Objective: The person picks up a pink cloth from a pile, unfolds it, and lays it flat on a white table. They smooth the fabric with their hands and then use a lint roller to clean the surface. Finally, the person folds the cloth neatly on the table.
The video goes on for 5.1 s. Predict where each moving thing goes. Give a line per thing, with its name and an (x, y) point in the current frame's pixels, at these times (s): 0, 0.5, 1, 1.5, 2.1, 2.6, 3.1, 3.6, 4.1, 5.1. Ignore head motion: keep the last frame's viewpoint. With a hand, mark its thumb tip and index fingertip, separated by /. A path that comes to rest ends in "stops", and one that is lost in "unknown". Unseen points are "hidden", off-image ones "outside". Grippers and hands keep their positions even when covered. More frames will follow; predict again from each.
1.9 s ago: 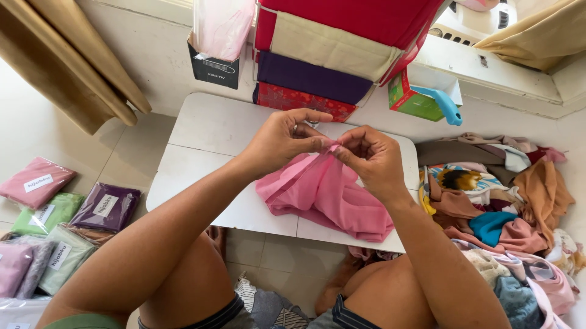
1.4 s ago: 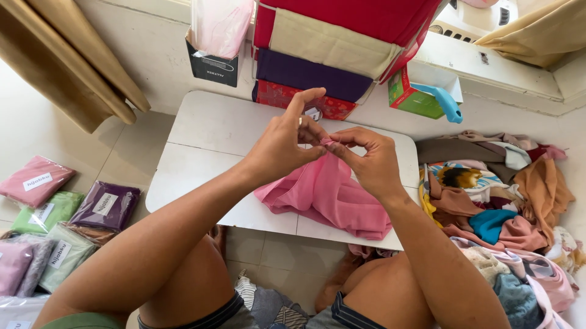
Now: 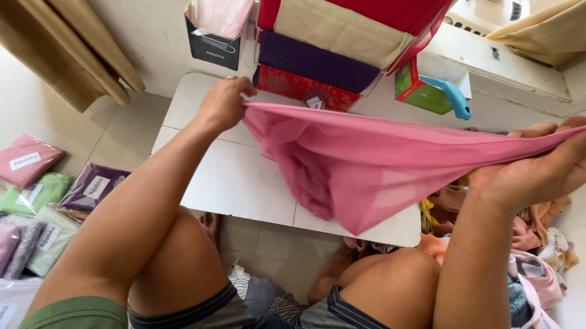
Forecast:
pink cloth: (353, 160) (336, 152) (340, 163) (315, 155) (349, 153) (329, 159) (311, 172) (314, 158) (312, 135) (329, 145)
left hand: (237, 106)/(251, 94) (162, 110)/(179, 99) (267, 166)/(268, 164) (355, 184)/(364, 156) (303, 120)/(304, 114) (302, 110)/(305, 107) (307, 146)/(311, 136) (291, 117)/(297, 106) (213, 57)/(225, 48) (256, 86)/(263, 77)
right hand: outside/(581, 131) (581, 150)/(561, 154) (565, 130)/(557, 122) (565, 121)/(562, 114) (577, 128)/(558, 128) (427, 139)/(432, 109) (335, 159)/(335, 148) (368, 123)/(366, 123) (423, 124)/(431, 121) (470, 125)/(474, 126)

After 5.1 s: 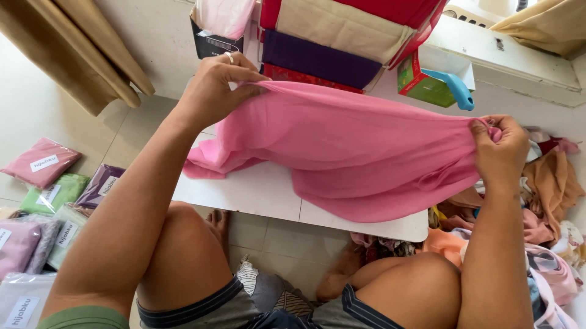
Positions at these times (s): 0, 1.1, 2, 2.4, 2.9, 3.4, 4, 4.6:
pink cloth: (334, 146) (313, 183) (310, 179) (311, 173) (312, 170) (316, 172) (311, 166) (327, 163)
left hand: (261, 90)/(268, 80) (307, 162)/(304, 150) (311, 145)/(309, 152) (313, 115)/(307, 135) (310, 116)/(300, 139) (311, 144)/(298, 135) (276, 111)/(285, 110) (251, 130)/(262, 128)
right hand: (477, 123)/(482, 125) (314, 168)/(319, 139) (335, 153)/(333, 147) (330, 159)/(337, 152) (335, 153)/(341, 155) (342, 140)/(346, 153) (346, 157)/(350, 160) (416, 143)/(416, 143)

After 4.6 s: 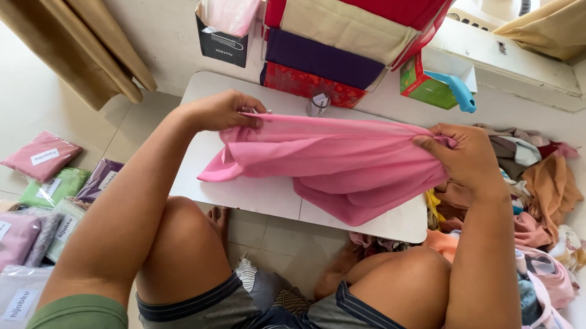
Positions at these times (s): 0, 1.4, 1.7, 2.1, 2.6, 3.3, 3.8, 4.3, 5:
pink cloth: (330, 160) (326, 150) (321, 157) (317, 180) (320, 173) (324, 167) (320, 175) (313, 175) (317, 172)
left hand: (255, 126)/(265, 124) (270, 111)/(270, 103) (285, 113)/(283, 106) (325, 162)/(323, 150) (318, 147)/(322, 146) (322, 122)/(323, 121) (313, 114)/(313, 124) (282, 181)/(268, 173) (311, 122)/(315, 106)
right hand: (419, 142)/(419, 141) (408, 126)/(410, 135) (388, 144)/(400, 130) (324, 159)/(332, 138) (346, 128)/(343, 134) (359, 123)/(358, 118) (355, 131)/(360, 139) (339, 154)/(338, 155) (343, 155)/(341, 153)

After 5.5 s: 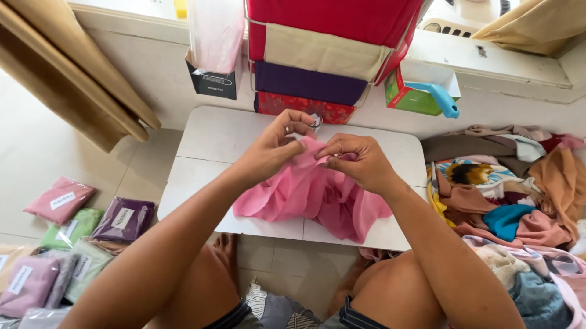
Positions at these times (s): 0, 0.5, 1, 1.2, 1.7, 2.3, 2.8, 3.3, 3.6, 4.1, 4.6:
pink cloth: (307, 190) (300, 192) (301, 188) (301, 188) (307, 186) (301, 184) (260, 168) (303, 195) (308, 203) (309, 195) (312, 199)
left hand: (300, 146)/(310, 119) (301, 154)/(305, 155) (305, 143)/(310, 145) (307, 142)/(310, 137) (310, 146)/(312, 115) (294, 132)/(295, 102) (104, 70)/(81, 61) (297, 170)/(312, 164) (327, 186)/(341, 186) (310, 165)/(324, 167) (314, 174)/(334, 166)
right hand: (321, 164)/(318, 159) (315, 169)/(311, 164) (315, 152)/(318, 145) (315, 151)/(318, 147) (317, 143)/(324, 139) (325, 138)/(339, 112) (397, 134)/(421, 137) (380, 172)/(387, 131) (349, 167)/(352, 135) (353, 153)/(355, 131) (342, 151)/(341, 136)

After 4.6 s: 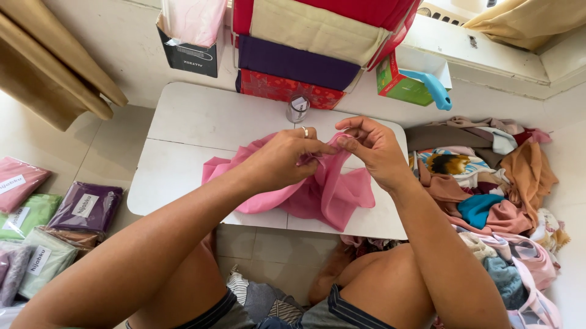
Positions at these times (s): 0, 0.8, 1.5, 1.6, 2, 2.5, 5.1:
pink cloth: (307, 189) (296, 178) (290, 163) (295, 164) (291, 175) (294, 176) (267, 121)
left hand: (310, 163)/(331, 156) (266, 165)/(282, 161) (222, 107)/(220, 85) (245, 120)/(244, 97) (292, 140)/(290, 123) (296, 144)/(301, 120) unknown
right hand: (338, 140)/(337, 125) (354, 214)/(346, 218) (389, 131)/(390, 125) (369, 134)/(373, 129) (308, 149)/(309, 147) (312, 141)/(307, 142) (426, 167)/(424, 146)

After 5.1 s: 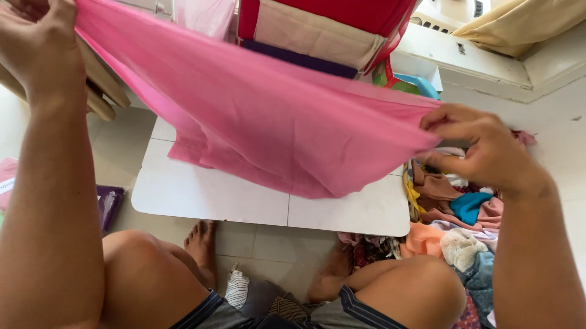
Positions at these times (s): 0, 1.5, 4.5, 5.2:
pink cloth: (270, 119) (238, 145) (299, 92) (282, 180)
right hand: (424, 163)/(422, 143) (363, 195)/(361, 195) (525, 131)/(521, 119) (396, 229)/(396, 228)

